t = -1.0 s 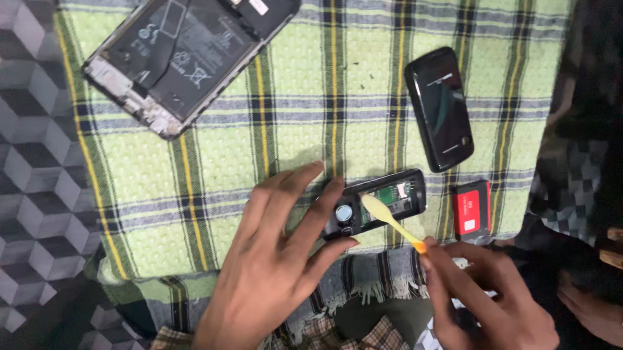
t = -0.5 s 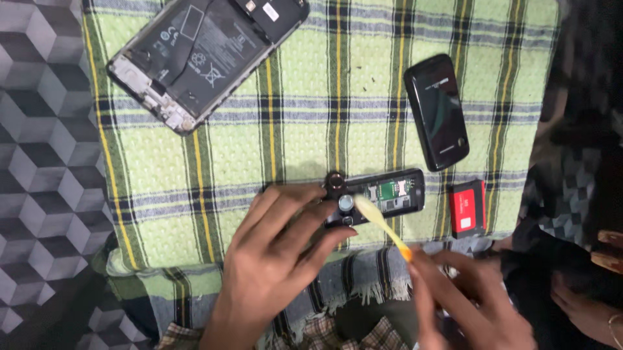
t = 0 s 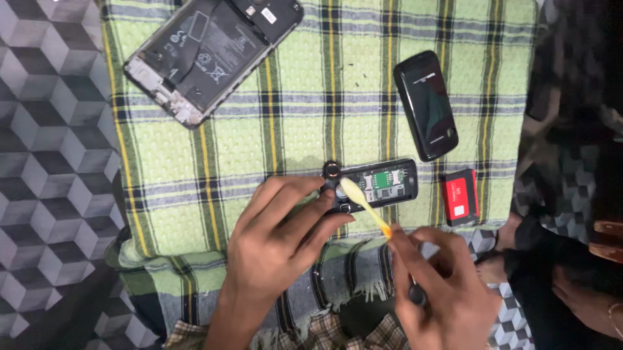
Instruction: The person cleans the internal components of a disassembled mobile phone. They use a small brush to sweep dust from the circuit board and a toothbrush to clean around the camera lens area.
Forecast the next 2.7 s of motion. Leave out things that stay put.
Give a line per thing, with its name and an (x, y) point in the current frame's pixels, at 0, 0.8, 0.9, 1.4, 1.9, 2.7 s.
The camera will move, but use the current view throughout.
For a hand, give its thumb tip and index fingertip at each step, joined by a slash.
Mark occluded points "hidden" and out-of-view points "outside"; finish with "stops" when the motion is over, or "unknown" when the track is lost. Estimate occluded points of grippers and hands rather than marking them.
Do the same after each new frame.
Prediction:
yellow and orange toothbrush: (386, 231) (401, 222) (399, 219) (403, 211) (405, 200) (442, 231)
right hand: (398, 252)/(395, 233) (416, 242)/(403, 221) (416, 242)/(406, 220) (444, 235)/(407, 211) (438, 236)/(419, 205) (458, 263)/(454, 242)

